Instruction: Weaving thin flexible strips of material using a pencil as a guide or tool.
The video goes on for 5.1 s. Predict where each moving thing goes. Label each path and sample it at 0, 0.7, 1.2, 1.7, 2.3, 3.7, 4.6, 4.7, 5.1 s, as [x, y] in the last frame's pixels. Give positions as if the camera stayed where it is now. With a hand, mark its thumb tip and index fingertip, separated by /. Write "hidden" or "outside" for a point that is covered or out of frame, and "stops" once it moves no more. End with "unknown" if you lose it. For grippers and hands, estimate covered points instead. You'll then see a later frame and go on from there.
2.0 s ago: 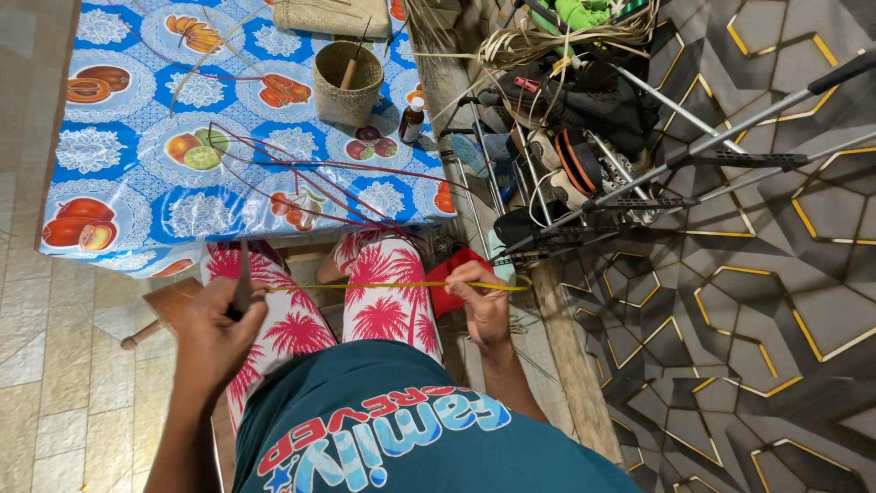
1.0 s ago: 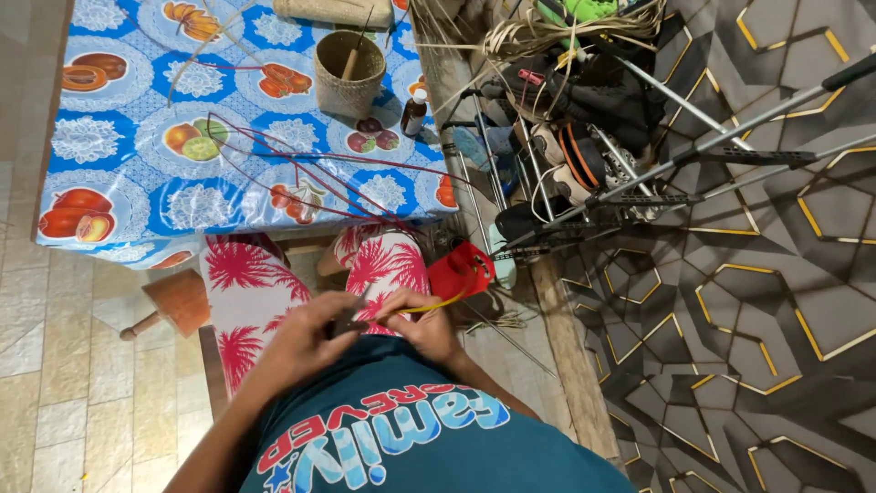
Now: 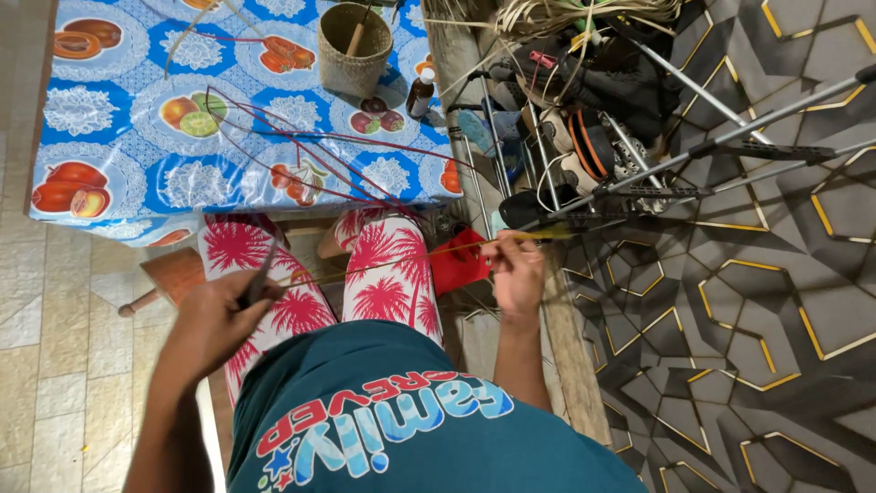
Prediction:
curved knife with wooden handle: [255, 288] [225, 286] [348, 298] [333, 296] [350, 303] [332, 286] [340, 297] stops
thin yellow strip: [452, 249] [476, 253] [376, 321] [369, 316] [358, 300] [382, 305] [370, 311] stops
left hand: [272, 305]/[275, 290] [270, 278]/[231, 236] [357, 311]/[343, 324] [367, 314]/[363, 298] [374, 317]/[368, 312] [359, 297]/[353, 293] [364, 307]/[356, 303] stops
right hand: [500, 238]/[498, 235] [465, 253]/[460, 251] [383, 302]/[378, 295] [371, 318]/[367, 313] [375, 319]/[373, 322] [431, 282]/[430, 259] [371, 317]/[369, 315] stops

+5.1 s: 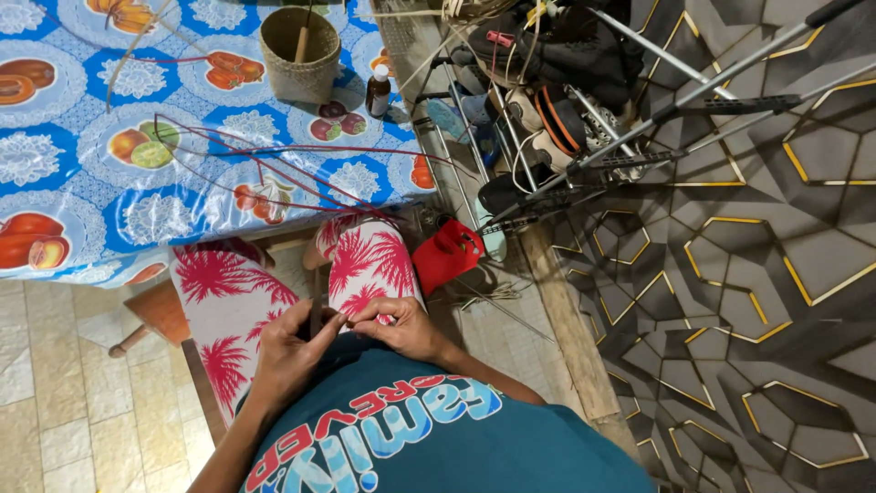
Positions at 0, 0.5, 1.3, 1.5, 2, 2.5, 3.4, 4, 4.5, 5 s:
curved knife with wooden handle: [315, 315] [303, 321] [321, 332] [329, 324] [318, 328] [274, 315] [125, 372] [347, 313] [290, 297] [314, 309]
thin yellow strip: [348, 322] [347, 324] [352, 335] [350, 332] [325, 312] [382, 283] [414, 262] [349, 326] [349, 306] [368, 307]
left hand: [344, 321]/[335, 321] [337, 327]/[325, 325] [349, 349]/[321, 348] [339, 336]/[321, 350] [345, 344]/[323, 346] [313, 322]/[289, 337] [130, 312]/[152, 345] [350, 341]/[348, 318] [306, 318]/[295, 303] [347, 330]/[324, 307]
right hand: [354, 328]/[351, 323] [359, 328]/[358, 323] [358, 340]/[357, 335] [356, 338]/[355, 334] [357, 335]/[356, 331] [383, 308]/[380, 305] [429, 277]/[427, 282] [362, 322]/[361, 321] [380, 320]/[382, 319] [377, 311]/[378, 310]

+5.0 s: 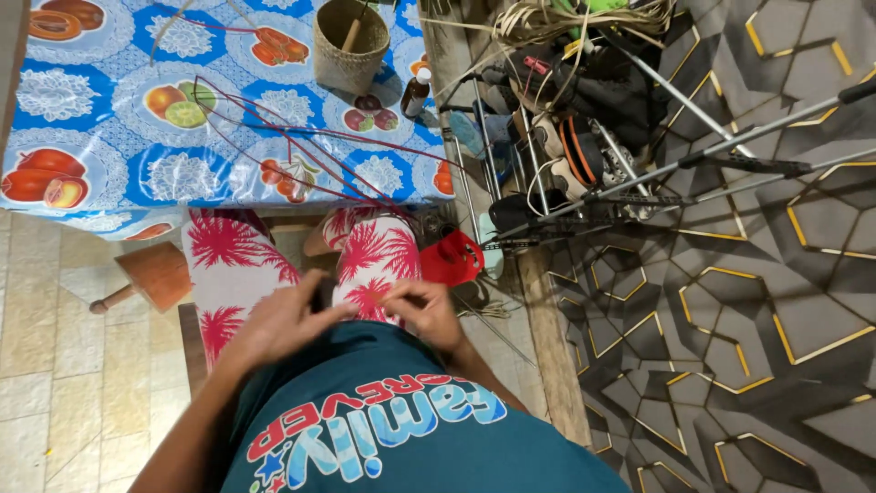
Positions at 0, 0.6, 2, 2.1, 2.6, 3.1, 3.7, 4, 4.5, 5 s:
curved knife with wooden handle: [323, 292] hidden [292, 295] [269, 285] [195, 303] [248, 283] [330, 291] [321, 295] [322, 298] [303, 313]
thin yellow strip: [376, 299] [338, 296] [342, 297] [333, 292] [313, 283] [434, 295] [366, 294] [367, 293] [367, 298] [352, 305]
left hand: [354, 317]/[332, 292] [348, 301]/[318, 336] [327, 297]/[327, 292] [308, 282]/[304, 289] [212, 246]/[212, 253] [283, 278]/[284, 272] [365, 298]/[364, 293] [360, 299]/[360, 294] [361, 307]/[357, 297] [351, 310]/[350, 312]
right hand: [384, 303]/[385, 303] [373, 314]/[373, 314] [369, 320]/[365, 314] [370, 320]/[367, 316] [399, 311]/[395, 307] [483, 290]/[482, 281] [372, 297]/[368, 291] [378, 298]/[375, 292] [372, 296]/[368, 293] [363, 306]/[360, 303]

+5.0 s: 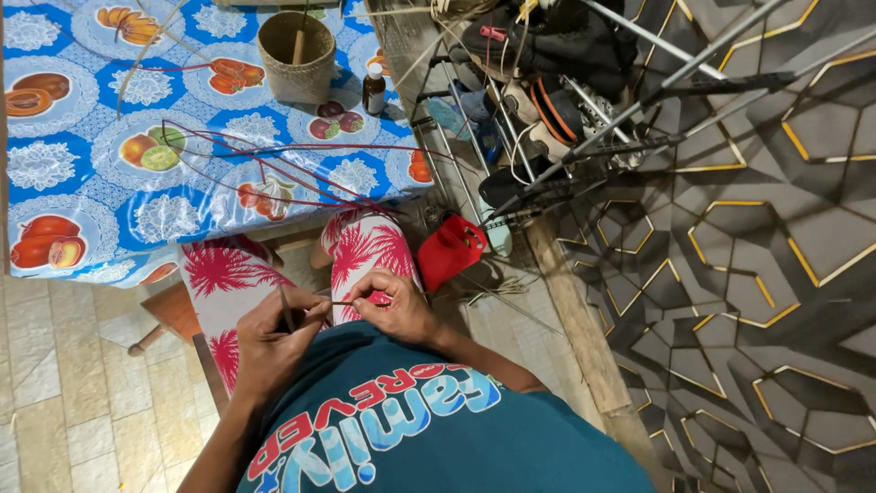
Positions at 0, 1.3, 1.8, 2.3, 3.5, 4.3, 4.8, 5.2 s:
curved knife with wooden handle: [289, 318] [236, 327] [235, 346] [193, 336] [220, 297] [160, 341] [131, 307] [107, 278]
thin yellow strip: [339, 303] [303, 281] [283, 283] [305, 284] [312, 283] [261, 274] [252, 280] [306, 228]
left hand: [336, 307]/[335, 309] [248, 274]/[245, 281] [257, 277]/[254, 283] [196, 276]/[187, 289] [246, 271]/[246, 275] [169, 277]/[168, 283] [224, 276]/[235, 304] [93, 249]/[134, 279]
right hand: [354, 303]/[350, 299] [437, 249]/[428, 240] [303, 293]/[302, 303] [472, 260]/[474, 267] outside/[393, 461] [264, 280]/[264, 286] [282, 286]/[290, 291] [370, 242]/[368, 243]

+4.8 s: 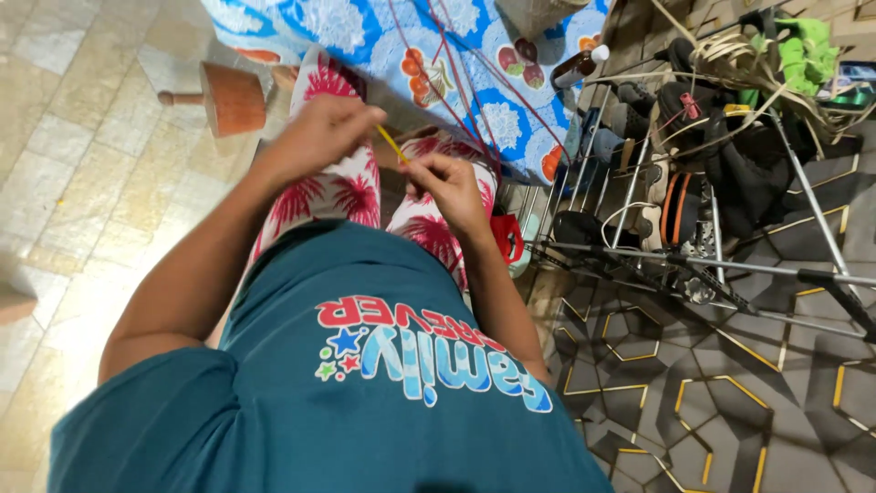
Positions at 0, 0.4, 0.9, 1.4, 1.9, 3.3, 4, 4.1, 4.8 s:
curved knife with wooden handle: [291, 78] [292, 33] [334, 74] [353, 2] outside outside stops
thin yellow strip: [391, 142] [445, 133] [475, 128] [442, 141] [447, 151] [417, 36] [439, 89] [464, 100] [573, 186]
left hand: [380, 121]/[363, 151] outside/[309, 55] [334, 83]/[343, 99] [347, 23]/[346, 9] outside outside [428, 83]/[434, 94] [442, 108]/[445, 118] outside/[380, 12]
right hand: [405, 167]/[406, 177] [485, 190]/[482, 189] [476, 185]/[477, 177] [455, 203]/[456, 198] [450, 193]/[452, 188] [598, 148]/[596, 151] [461, 131]/[442, 113] [498, 110]/[466, 88] [510, 177]/[477, 212]

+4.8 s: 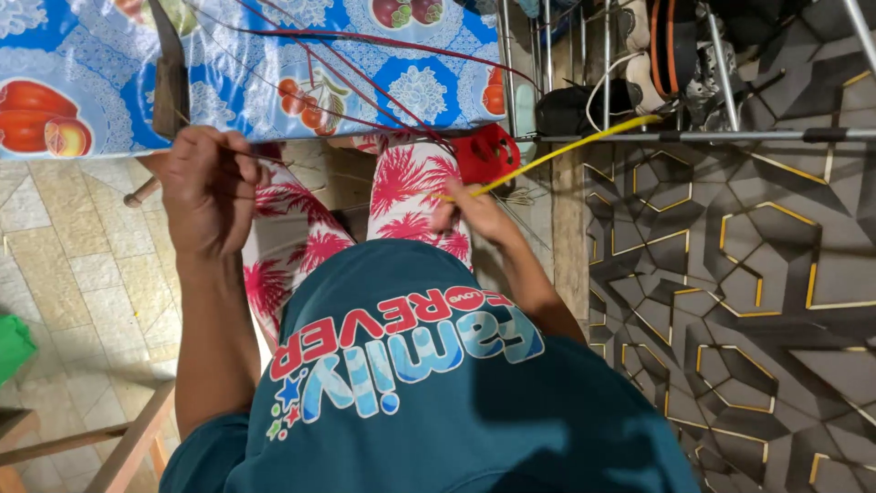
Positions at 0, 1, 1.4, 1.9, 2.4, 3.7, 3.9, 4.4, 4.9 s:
thin yellow strip: [506, 175] [339, 203] [289, 219] [282, 211] [288, 154] [215, 127] [309, 151] [280, 149] [246, 147]
bunch of thin red strips: [370, 62] [370, 62] [370, 62] [320, 56] [331, 151] [301, 141] [282, 110] [375, 120] [331, 121]
left hand: [205, 136]/[216, 137] [256, 153]/[254, 153] [212, 188]/[217, 196] [199, 175]/[201, 182] [252, 130]/[251, 115] [229, 124]/[247, 137] [96, 79]/[115, 109] unknown
right hand: [443, 184]/[431, 224] [357, 95]/[350, 72] [177, 25]/outside outside [284, 128]/[279, 95] [325, 164]/[318, 169] [402, 150]/[394, 159] [554, 194]/[552, 206] [507, 163]/[498, 153]

